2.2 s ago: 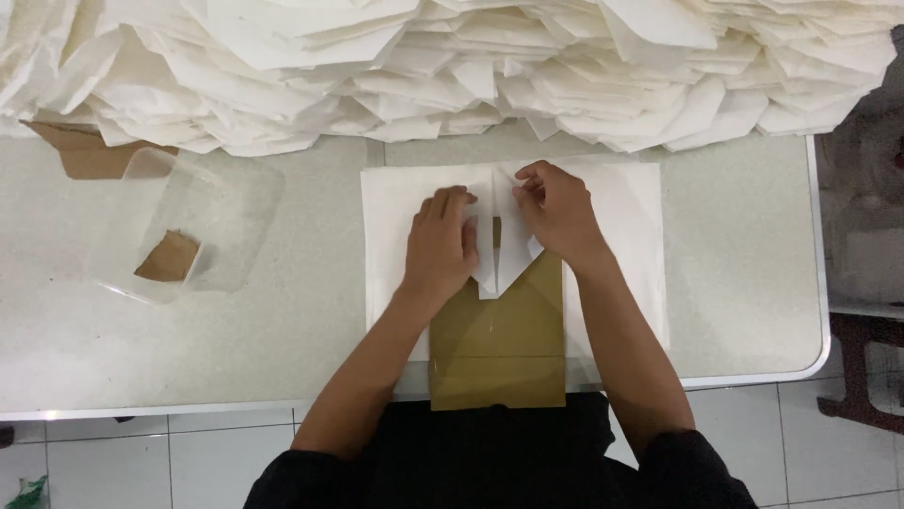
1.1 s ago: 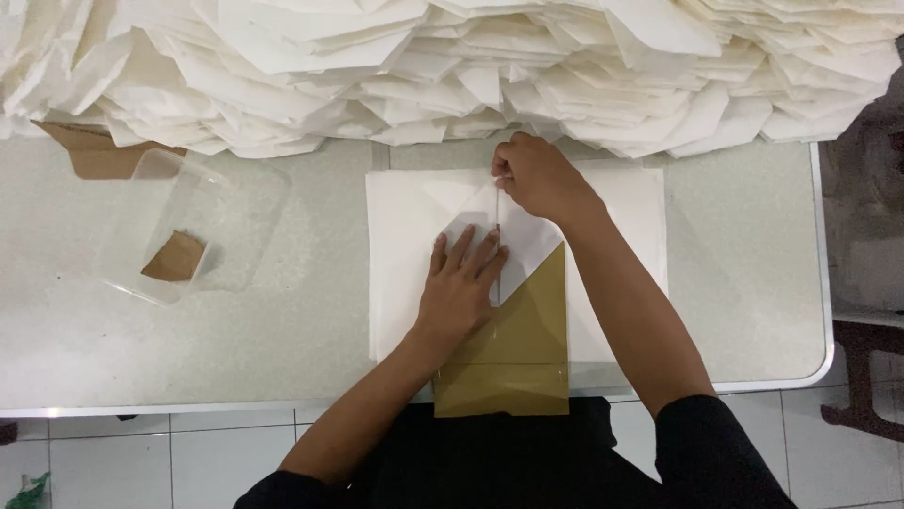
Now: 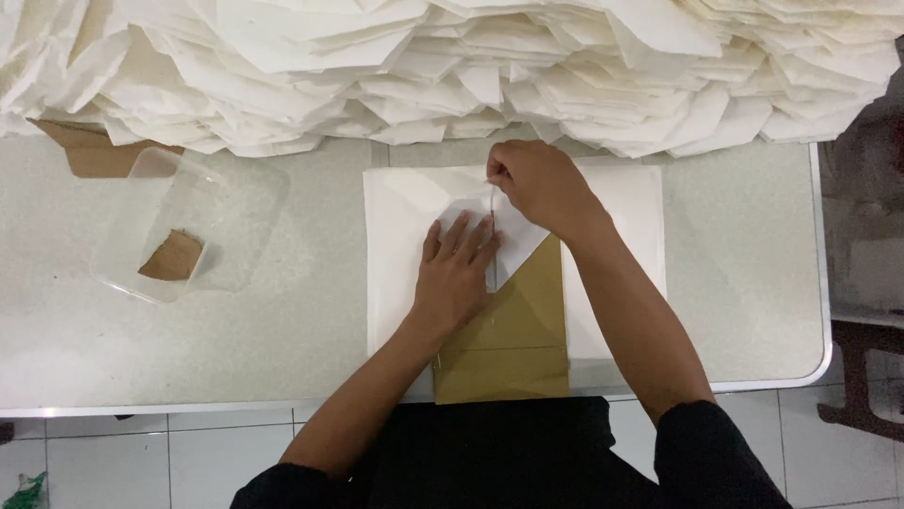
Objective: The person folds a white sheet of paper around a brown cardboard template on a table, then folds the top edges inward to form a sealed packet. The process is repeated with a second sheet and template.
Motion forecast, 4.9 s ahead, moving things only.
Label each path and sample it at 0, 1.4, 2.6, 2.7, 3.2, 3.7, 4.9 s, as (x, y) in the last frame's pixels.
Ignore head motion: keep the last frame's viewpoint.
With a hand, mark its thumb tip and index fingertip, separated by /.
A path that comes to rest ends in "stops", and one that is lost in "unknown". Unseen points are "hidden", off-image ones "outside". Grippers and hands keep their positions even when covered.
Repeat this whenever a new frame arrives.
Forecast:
white folded paper packet: (499, 236) (493, 256) (500, 253) (495, 255) (502, 252) (498, 242) (496, 236)
left hand: (484, 268)/(502, 236) (482, 263)/(488, 223) (477, 266)/(493, 226) (476, 267)/(489, 225) (476, 288)/(499, 249) (476, 279)/(477, 273) (485, 246)/(490, 245)
right hand: (494, 179)/(500, 181) (478, 203)/(504, 189) (499, 205)/(530, 194) (474, 198)/(500, 187) (537, 258)/(528, 252) (513, 274)/(514, 271) (521, 253)/(503, 244)

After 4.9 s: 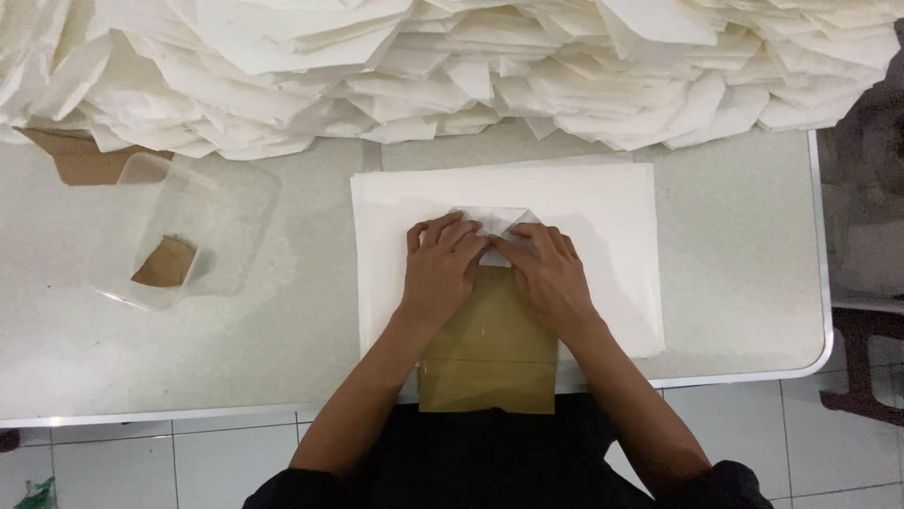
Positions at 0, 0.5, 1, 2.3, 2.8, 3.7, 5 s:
white folded paper packet: (490, 235) (490, 231) (490, 231) (492, 218) (486, 215) stops
left hand: (479, 245)/(484, 244) (470, 268)/(484, 236) (468, 260)/(489, 236) (473, 225)/(479, 217) (474, 214)/(474, 204) (478, 228)/(481, 213) (471, 205)/(472, 209)
right hand: (516, 251)/(497, 242) (506, 264)/(491, 231) (483, 258)/(498, 239) (509, 222)/(510, 216) (499, 213)/(496, 201) (490, 218)/(494, 214) (484, 191)/(488, 202)

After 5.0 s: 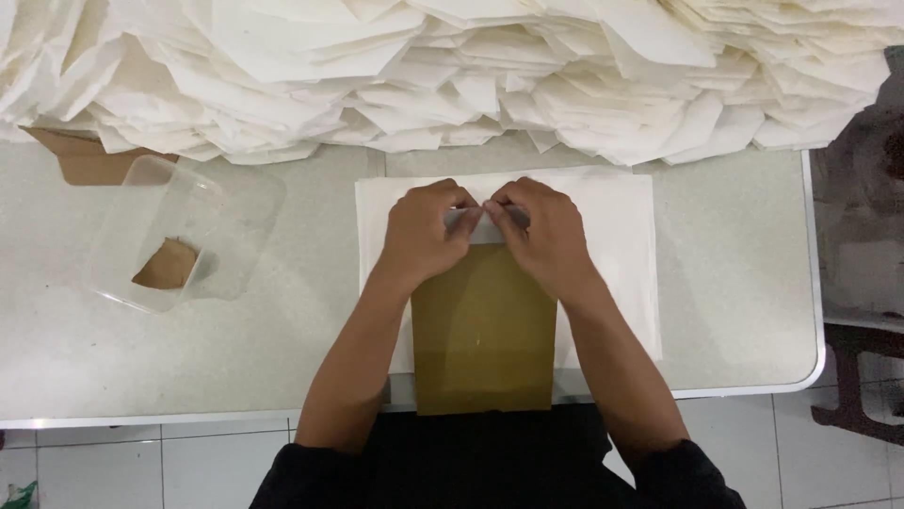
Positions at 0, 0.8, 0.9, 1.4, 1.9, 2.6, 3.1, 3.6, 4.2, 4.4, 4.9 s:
brown folding cardboard template: (483, 315) (531, 289) (525, 285) (477, 283) (477, 283) (477, 283) (477, 283) (477, 283) (477, 283) (473, 286) (473, 299)
white folded paper packet: (483, 226) (319, 203) (301, 190) (465, 307) (471, 293) (487, 249) outside hidden hidden hidden hidden
left hand: (475, 215)/(476, 219) (182, 217)/(185, 238) (182, 203)/(196, 226) (437, 245)/(446, 247) (441, 234)/(445, 245) (450, 209)/(436, 209) unknown
right hand: (489, 202)/(492, 212) (625, 224)/(613, 243) (617, 225)/(610, 244) (605, 212)/(537, 202) (529, 220)/(529, 265) (565, 183)/(547, 194) outside outside (478, 245)/(491, 184) (462, 255)/(480, 213) (469, 228)/(483, 217)

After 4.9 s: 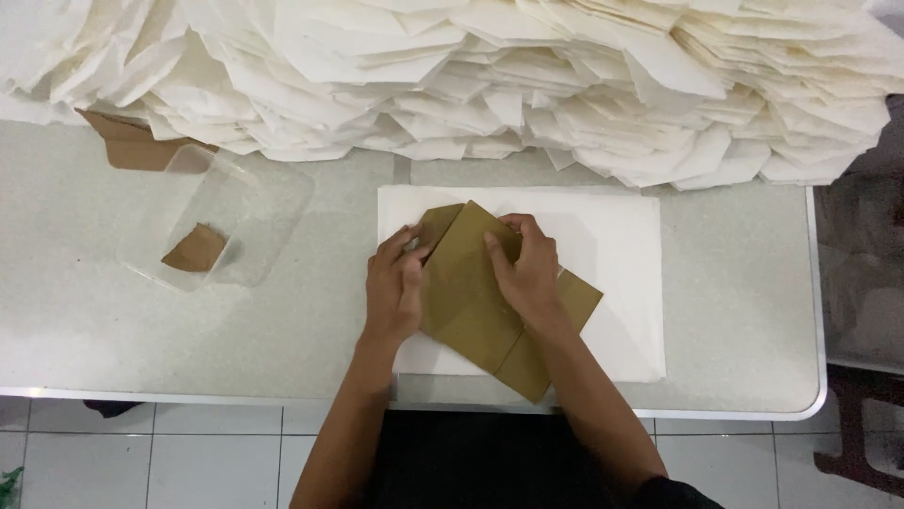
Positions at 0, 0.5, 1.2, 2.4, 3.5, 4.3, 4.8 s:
brown folding cardboard template: (490, 297) (514, 289) (514, 275) (504, 225) (511, 231) (513, 226) (500, 211)
white paper sheet: (520, 284) (520, 284) (520, 284) (520, 284) (526, 281) (548, 287) (528, 284)
left hand: (412, 259)/(432, 251) (448, 275)/(416, 221) (502, 228)/(485, 210) (444, 222)/(440, 188) (458, 187)/(449, 185) (456, 178)/(456, 177) (453, 173)/(451, 172)
right hand: (488, 234)/(501, 225) (610, 220)/(565, 250) (747, 250)/(614, 154) (560, 180)/(566, 164) (583, 243)/(628, 206) (580, 284)/(595, 253) (514, 272)/(511, 250)

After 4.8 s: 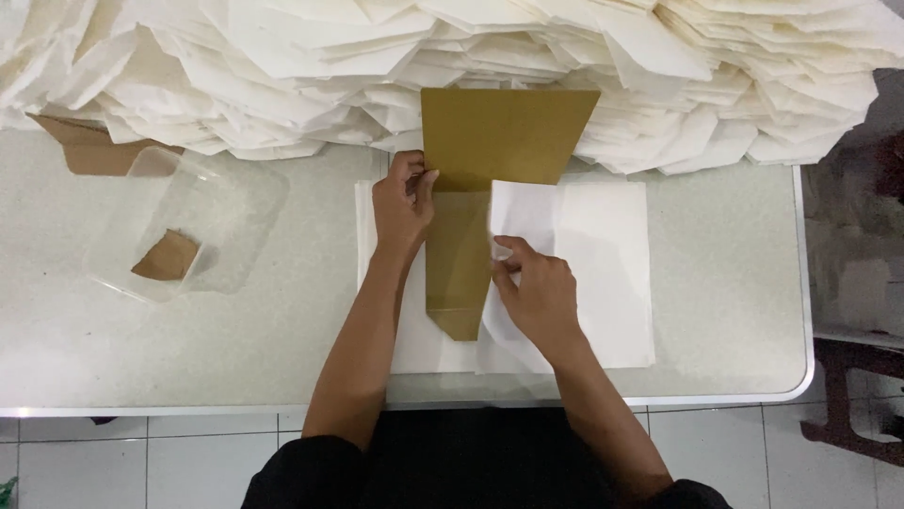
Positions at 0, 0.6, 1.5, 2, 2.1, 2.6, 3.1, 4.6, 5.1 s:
brown folding cardboard template: (480, 205) (465, 214) (462, 212) (473, 187) (474, 188) (483, 187) (486, 188) (499, 184) (499, 184)
white paper sheet: (514, 277) (503, 280) (498, 287) (501, 286) (502, 288) (509, 287) (514, 288) stops
left hand: (432, 165)/(430, 164) (444, 184)/(437, 179) (446, 187)/(423, 155) (452, 255)/(429, 219) (453, 256)/(431, 219) (464, 265)/(442, 222) (464, 273)/(447, 221) (500, 258)/(503, 224) (501, 256)/(502, 223)
right hand: (499, 265)/(496, 243) (499, 267)/(520, 226) (484, 275)/(506, 230) (494, 273)/(516, 230) (496, 273)/(517, 230) (506, 273)/(525, 231) (511, 272)/(530, 233) (573, 242)/(585, 227) (579, 253)/(592, 241)

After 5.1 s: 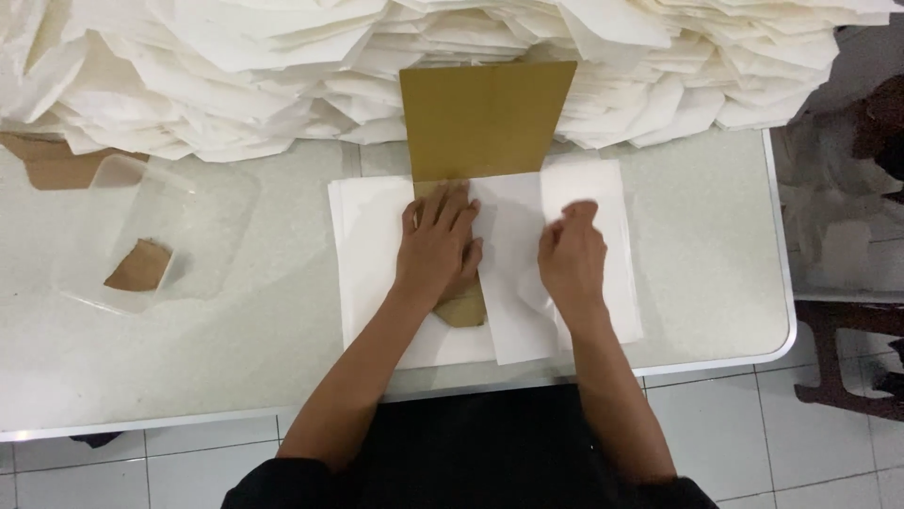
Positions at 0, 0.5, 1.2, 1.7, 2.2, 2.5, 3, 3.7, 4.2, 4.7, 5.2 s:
left hand: (478, 239)/(478, 206) (479, 240)/(478, 207) (479, 244)/(479, 209) (480, 241)/(478, 209) (481, 245)/(478, 209) (479, 242)/(478, 207) (481, 242)/(479, 209) (478, 240)/(479, 209) (480, 238)/(479, 206) (480, 237)/(471, 200) (390, 234)/(360, 211)
right hand: (556, 231)/(568, 217) (547, 179)/(560, 162) (555, 201)/(569, 187) (558, 288)/(571, 276) (555, 199)/(563, 186) (554, 219)/(559, 208) (562, 259)/(569, 248) (559, 274)/(561, 274) (540, 183)/(550, 178) (507, 187)/(520, 175) (508, 188)/(520, 176)

